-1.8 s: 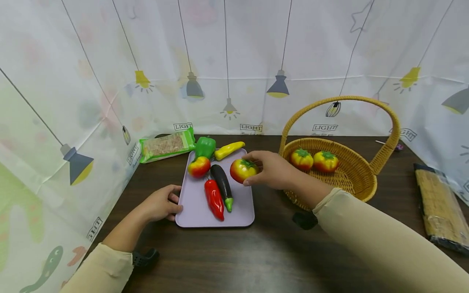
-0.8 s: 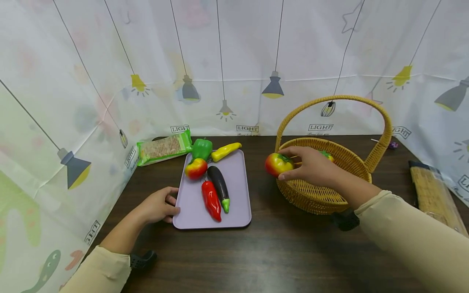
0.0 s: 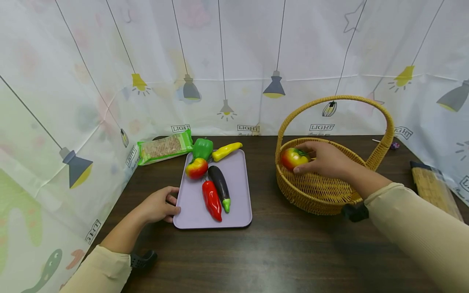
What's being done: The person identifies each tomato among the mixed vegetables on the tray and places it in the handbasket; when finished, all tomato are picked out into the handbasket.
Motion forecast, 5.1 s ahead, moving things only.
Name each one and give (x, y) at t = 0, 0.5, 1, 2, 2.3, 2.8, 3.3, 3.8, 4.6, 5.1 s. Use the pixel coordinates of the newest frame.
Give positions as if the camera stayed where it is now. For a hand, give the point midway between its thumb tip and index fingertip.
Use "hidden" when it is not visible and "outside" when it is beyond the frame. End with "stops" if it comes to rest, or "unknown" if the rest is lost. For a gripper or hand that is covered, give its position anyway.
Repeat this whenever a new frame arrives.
red-yellow tomato: (293, 159) (293, 158) (292, 164) (296, 173) stops
right hand: (300, 159) (300, 159) (297, 163) (299, 171) (299, 171) (299, 157) (289, 165) (265, 167) (224, 159) (214, 160)

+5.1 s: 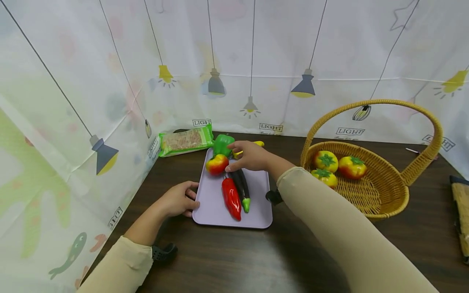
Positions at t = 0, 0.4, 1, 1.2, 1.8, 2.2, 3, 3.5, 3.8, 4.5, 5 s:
red-yellow tomato: (217, 164) (217, 164) (217, 165) (216, 165) (216, 165) (216, 163) (222, 160) (241, 158) (251, 158) (286, 162) (312, 168)
right hand: (235, 158) (231, 158) (227, 159) (225, 159) (225, 162) (225, 160) (233, 158) (253, 157) (264, 157) (298, 162) (326, 168)

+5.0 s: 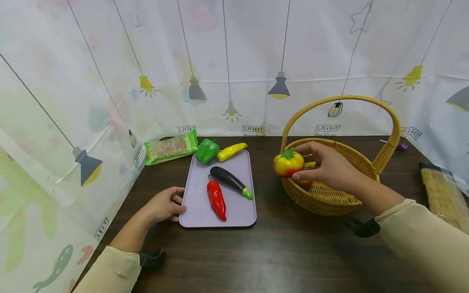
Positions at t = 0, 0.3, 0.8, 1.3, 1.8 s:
red-yellow tomato: (289, 164) (305, 159) (322, 148) (323, 160) hidden
right hand: (301, 163) (318, 157) (331, 148) (329, 159) unknown

